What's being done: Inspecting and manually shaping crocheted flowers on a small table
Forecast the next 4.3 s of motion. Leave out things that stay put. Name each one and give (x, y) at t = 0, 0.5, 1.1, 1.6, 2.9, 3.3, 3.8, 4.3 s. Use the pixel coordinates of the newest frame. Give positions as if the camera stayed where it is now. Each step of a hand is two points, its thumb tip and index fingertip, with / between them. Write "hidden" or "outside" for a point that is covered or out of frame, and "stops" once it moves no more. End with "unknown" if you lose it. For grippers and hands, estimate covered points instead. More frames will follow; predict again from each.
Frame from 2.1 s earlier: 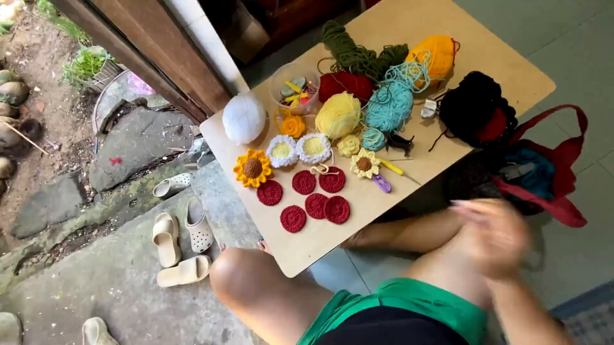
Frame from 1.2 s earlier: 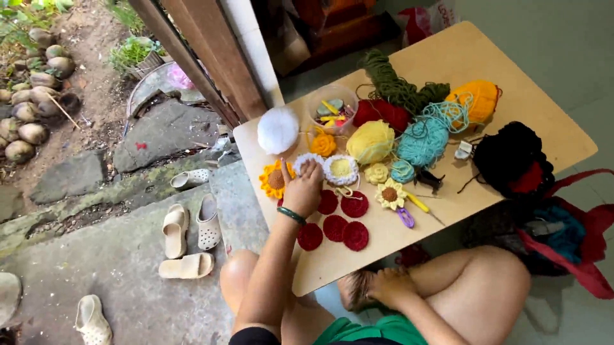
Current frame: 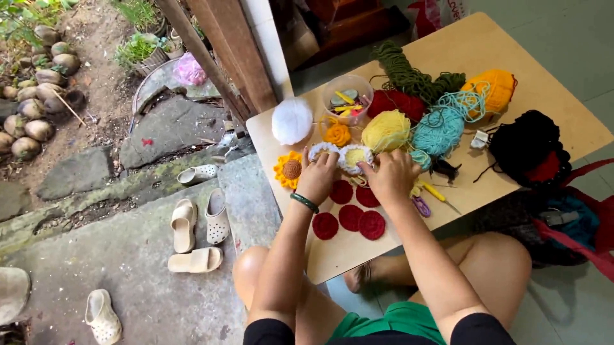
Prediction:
white and yellow crocheted flower: (323, 154) (323, 146) (338, 170) (355, 189) (363, 198) (366, 196) (367, 197) (374, 196)
white and yellow crocheted flower: (356, 158) (378, 153) (407, 187) (368, 209) (362, 207) (368, 205) (367, 208) (373, 208)
left hand: (333, 169)/(335, 158) (313, 154)/(310, 143) (319, 173)/(325, 161) (346, 198)/(353, 175) (351, 211)/(342, 169) (361, 216)/(357, 182) (354, 205)/(358, 179) (364, 208)/(376, 197)
right hand: (361, 168)/(378, 164) (380, 163)/(395, 159) (415, 186)/(422, 178) (382, 209)/(382, 214) (367, 208)/(374, 191) (371, 207)/(373, 192) (375, 207)/(376, 200) (374, 201)/(392, 191)

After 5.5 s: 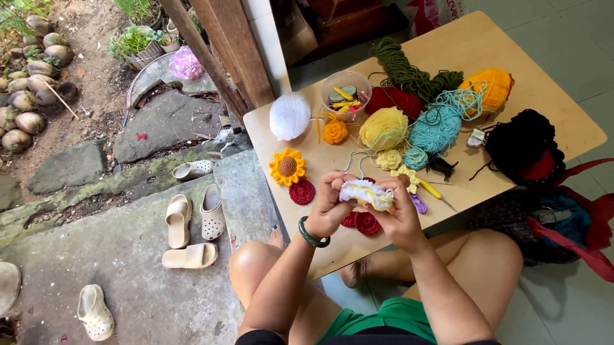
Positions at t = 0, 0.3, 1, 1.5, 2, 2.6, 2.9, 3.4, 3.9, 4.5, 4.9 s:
white and yellow crocheted flower: (366, 192) (367, 188) (360, 180) (359, 185) (359, 187) (349, 182) (353, 185) (367, 186) (375, 194) (374, 196) (367, 185)
white and yellow crocheted flower: (365, 198) (365, 195) (359, 186) (359, 189) (357, 192) (353, 188) (357, 190) (369, 194) (373, 204) (372, 207) (366, 201)
left hand: (352, 202)/(343, 175) (356, 201)/(341, 164) (359, 187)/(336, 156) (360, 190)/(342, 158) (355, 189)/(349, 158) (345, 182)/(342, 159) (348, 184)/(349, 163) (348, 188)/(364, 176) (359, 196)/(369, 193) (360, 200)/(367, 198) (347, 183)/(358, 179)
right hand: (368, 205)/(378, 193) (369, 199)/(382, 196) (359, 194)/(374, 172) (387, 179)/(384, 178) (380, 173)/(375, 166) (378, 156)/(369, 149) (370, 186)/(358, 160) (377, 195)/(386, 179) (378, 204)/(379, 210) (376, 209)/(375, 212) (369, 213)/(362, 218)

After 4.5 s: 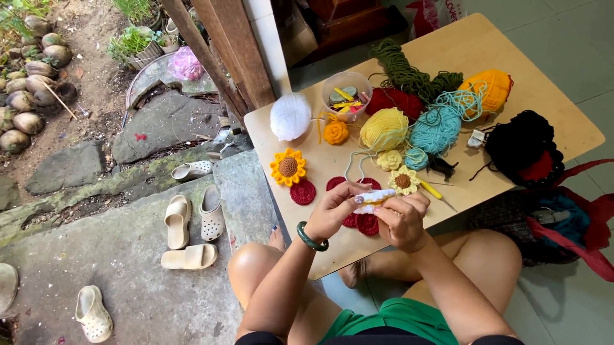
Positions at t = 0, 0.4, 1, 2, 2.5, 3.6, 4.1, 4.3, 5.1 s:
white and yellow crocheted flower: (374, 196) (368, 184) (351, 178) (346, 174) (352, 175) (369, 181) (361, 181) stops
white and yellow crocheted flower: (372, 206) (367, 200) (353, 195) (348, 195) (353, 195) (367, 195) (357, 192) stops
left hand: (360, 199)/(367, 197) (347, 182)/(358, 178) (328, 175)/(338, 170) (327, 166)/(339, 161) (333, 168)/(343, 162) (362, 213)/(356, 176) (351, 196)/(339, 174) (351, 197)/(343, 175) (351, 199)/(346, 178)
right hand: (376, 207)/(375, 210) (369, 212)/(363, 217) (357, 228)/(357, 220) (382, 198)/(372, 192) (368, 203)/(363, 194) (383, 194)/(389, 189) (372, 197)/(376, 194) stops

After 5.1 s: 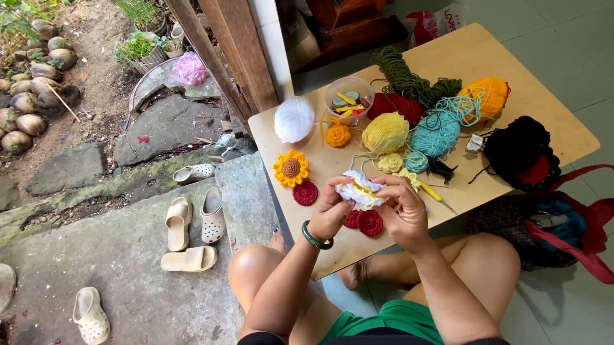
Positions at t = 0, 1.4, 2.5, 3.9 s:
left hand: (352, 202)/(347, 181) (356, 197)/(362, 180) (357, 198)/(364, 194) (349, 205)/(346, 204)
right hand: (372, 201)/(376, 198) (372, 201)/(378, 184) (370, 193)/(370, 188) (362, 212)/(371, 195)

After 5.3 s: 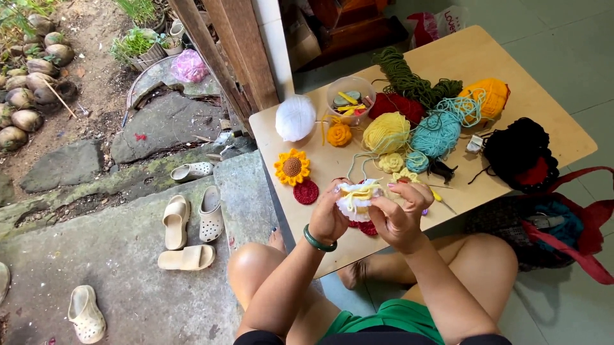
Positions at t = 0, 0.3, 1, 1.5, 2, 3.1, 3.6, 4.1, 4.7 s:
white and yellow crocheted flower: (359, 192) (361, 192) (368, 189) (364, 189) (362, 189) (357, 188) (358, 190) (354, 190) (292, 196)
white and yellow crocheted flower: (358, 205) (358, 206) (364, 202) (362, 202) (362, 203) (360, 199) (359, 200) (353, 201) (290, 201)
left hand: (338, 189)/(350, 189) (337, 185)/(349, 185) (344, 183)/(351, 184) (346, 183)/(347, 183) (349, 186)/(351, 180) (363, 218)/(351, 173) (349, 214)/(350, 175) (349, 207)/(344, 173) (290, 196)/(287, 192)
right hand: (366, 200)/(374, 205) (368, 208)/(373, 215) (377, 199)/(380, 206) (374, 202)/(377, 208) (376, 205)/(376, 201) (376, 196)/(380, 191) (366, 202)/(384, 173) (411, 219)/(439, 196) (467, 202)/(455, 195)

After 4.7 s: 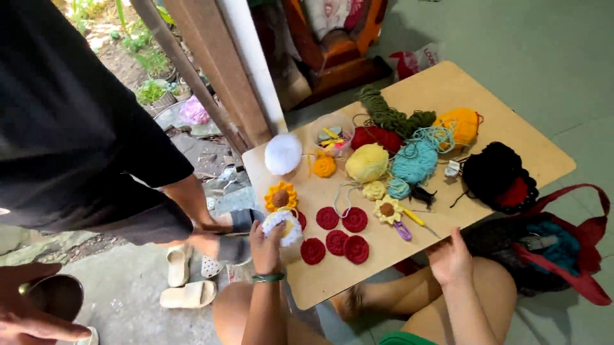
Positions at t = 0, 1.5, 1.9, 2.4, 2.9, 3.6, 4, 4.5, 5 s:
small wooden table: (403, 182) (403, 176) (402, 177) (400, 174) (402, 173) (402, 172) (402, 172) (399, 170) (395, 165)
left hand: (280, 225)/(279, 222) (288, 224)/(279, 215) (286, 225)/(279, 216) (286, 224)/(279, 214) (287, 227)/(279, 215) (288, 226)/(281, 215) (281, 216)/(274, 211) stops
right hand: (454, 225)/(443, 219) (443, 226)/(445, 222) (444, 225)/(446, 222) (446, 224)/(445, 217) (445, 223)/(443, 217) (445, 221)/(443, 213) (447, 219)/(448, 202) (449, 226)/(449, 203) (450, 216)/(446, 197)

